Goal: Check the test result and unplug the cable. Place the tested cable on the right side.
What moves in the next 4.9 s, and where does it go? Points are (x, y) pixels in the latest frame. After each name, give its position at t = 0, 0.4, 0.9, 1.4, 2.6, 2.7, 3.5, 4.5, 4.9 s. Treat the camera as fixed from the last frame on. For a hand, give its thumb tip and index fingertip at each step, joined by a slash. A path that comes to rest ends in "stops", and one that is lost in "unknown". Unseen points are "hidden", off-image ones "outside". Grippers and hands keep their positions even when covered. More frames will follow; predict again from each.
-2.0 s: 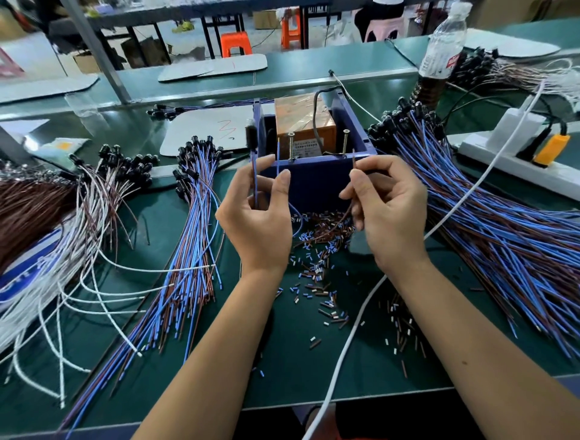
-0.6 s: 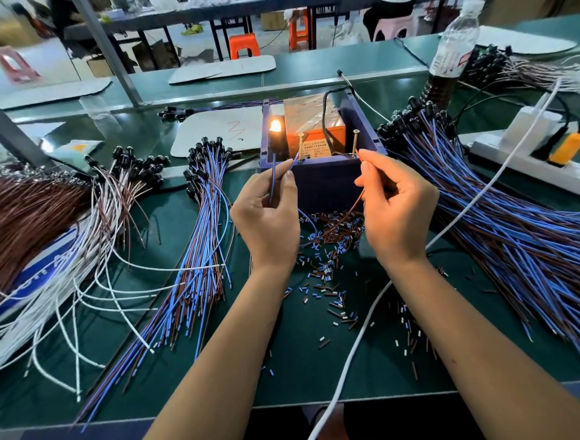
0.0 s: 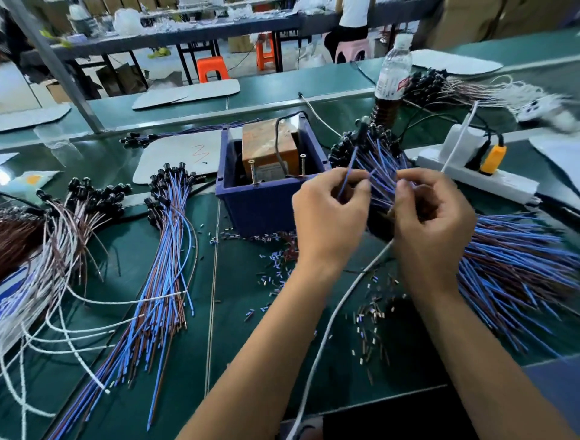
blue and brown cable with bulb: (347, 174) (519, 214) (424, 164) hidden hidden hidden hidden hidden hidden
blue and brown cable with bulb: hidden hidden hidden hidden hidden hidden (152, 199) (160, 162) (246, 245)
left hand: (360, 183)/(366, 180) (502, 202)/(505, 207) (405, 130)/(422, 130) (406, 157)/(376, 183) (186, 227)/(168, 228) (180, 228)/(170, 228) (153, 204)/(154, 210) (143, 182)/(184, 208) (62, 130)/(147, 121)
right hand: (405, 182)/(397, 178) (579, 195)/(573, 196) (463, 189)/(460, 173) (436, 217)/(441, 209) (204, 249)/(204, 244) (205, 248)/(206, 244) (156, 207)/(163, 223) (163, 173)/(167, 188) (127, 88)/(145, 110)

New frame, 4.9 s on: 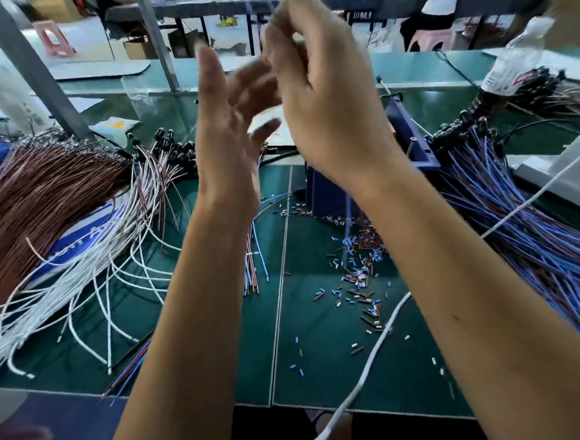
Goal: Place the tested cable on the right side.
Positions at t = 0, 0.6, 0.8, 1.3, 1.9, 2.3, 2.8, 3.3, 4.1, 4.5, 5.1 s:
blue and brown cable with bulb: (347, 222) (302, 190) (328, 207) (379, 201) (371, 207) (370, 204) (364, 199) (350, 197) (332, 199) (330, 201) (579, 156)
left hand: (196, 69)/(266, 74) (204, 132)/(230, 145) (294, 135)/(313, 147) (375, 185)/(365, 197) (387, 201)/(386, 210) (382, 197)/(381, 213) (377, 187)/(376, 203) (355, 173)/(355, 181) (336, 166)/(342, 168) (334, 167)/(342, 172) outside
right hand: (277, 30)/(280, 59) (391, 207)/(391, 213) (379, 213)/(381, 214) (391, 203)/(392, 207) (400, 197)/(399, 210) (404, 195)/(404, 208) (394, 201)/(395, 192) (426, 183)/(425, 187) (419, 162)/(412, 160) (419, 165)/(411, 164) outside

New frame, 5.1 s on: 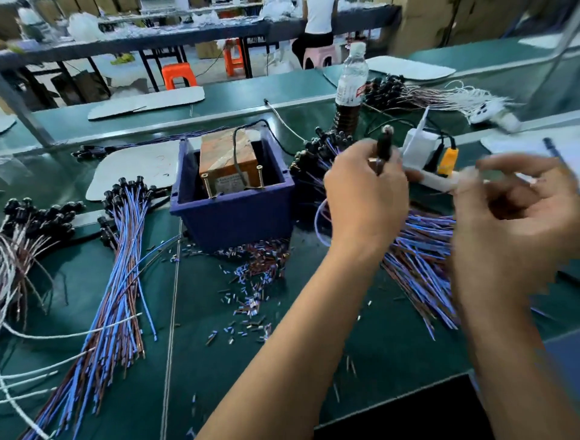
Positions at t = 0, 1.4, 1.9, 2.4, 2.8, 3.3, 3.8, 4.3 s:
blue and brown cable with bulb: (381, 159) (363, 175) hidden hidden hidden hidden hidden hidden
blue and brown cable with bulb: hidden hidden hidden hidden (104, 216) (74, 189) (119, 221) (112, 141)
left hand: (390, 155)/(400, 166) (352, 127)/(354, 157) (203, 197)/(222, 215) (148, 244)/(137, 245) (107, 224)/(107, 229) (81, 205)/(89, 200) outside outside/(18, 138)
right hand: (478, 166)/(482, 165) (408, 193)/(416, 203) (278, 212)/(288, 222) (168, 286)/(179, 282) (161, 264)/(163, 272) (104, 241)/(119, 260) (192, 239)/(187, 248) (160, 173)/(140, 180)

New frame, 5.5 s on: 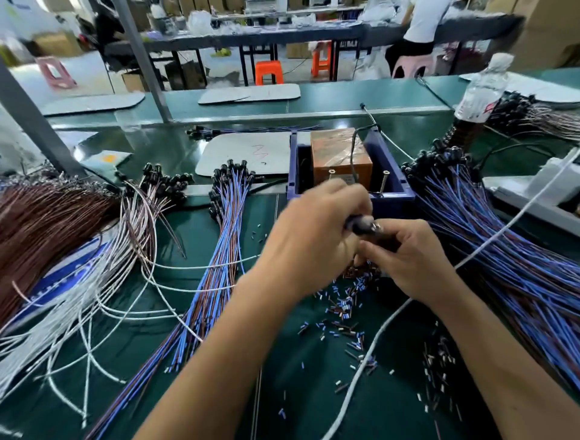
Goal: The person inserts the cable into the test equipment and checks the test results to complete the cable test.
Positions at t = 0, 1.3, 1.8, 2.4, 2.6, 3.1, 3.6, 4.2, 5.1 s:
blue and brown cable with bulb: (358, 225) (330, 247) (322, 241) (326, 236) (325, 235) (293, 221) (324, 229) (285, 236) (284, 233)
left hand: (356, 221)/(361, 216) (347, 246)/(346, 257) (339, 243)/(341, 256) (344, 238)/(347, 252) (343, 238)/(347, 253) (324, 224)/(330, 237) (339, 218)/(346, 224) (300, 205)/(299, 187) (301, 205)/(306, 192)
right hand: (345, 246)/(356, 252) (369, 233)/(372, 245) (379, 225)/(372, 232) (372, 230)/(372, 238) (371, 231)/(371, 239) (405, 208)/(404, 218) (384, 206)/(381, 217) (400, 202)/(393, 192) (402, 202)/(394, 191)

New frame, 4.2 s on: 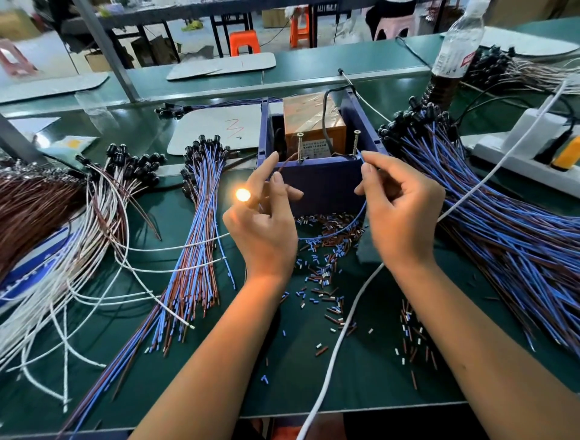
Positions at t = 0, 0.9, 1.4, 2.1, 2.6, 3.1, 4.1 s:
blue and brown cable with bulb: (258, 207) (257, 204) (293, 186) outside (464, 148) hidden hidden
left hand: (270, 172)/(268, 154) (271, 172)/(276, 159) (311, 151)/(323, 139) (571, 189)/outside (454, 91)/(462, 129) (476, 140)/(440, 184) (203, 199)/(194, 195)
right hand: (373, 162)/(367, 153) (375, 162)/(368, 152) (426, 159)/(422, 148) outside (553, 190)/(545, 200) (519, 196)/(532, 195) (226, 239)/(233, 240)

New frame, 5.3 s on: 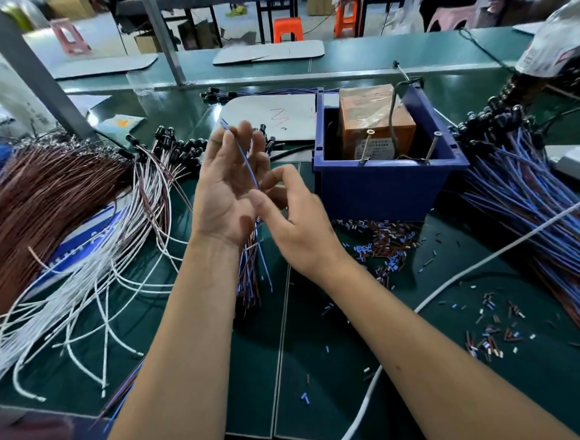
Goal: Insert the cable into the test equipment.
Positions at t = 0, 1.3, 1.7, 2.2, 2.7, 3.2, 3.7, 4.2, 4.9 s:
blue and brown cable with bulb: (246, 163) (306, 197) (364, 247) (352, 235) (313, 209) (333, 216) (291, 200) (293, 200) (301, 202)
left hand: (237, 136)/(236, 133) (361, 193)/(352, 203) (391, 229)/(385, 211) (380, 222)/(379, 219) (367, 204)/(371, 212) (382, 202)/(387, 210) (326, 168)/(326, 166) (332, 171)/(336, 155) (344, 174)/(351, 156)
right hand: (254, 191)/(264, 196) (396, 211)/(396, 213) (390, 224)/(389, 224) (396, 208)/(398, 223) (419, 195)/(421, 202) (406, 196)/(399, 196) (455, 171)/(458, 172) (463, 175)/(457, 152) (449, 176)/(441, 152)

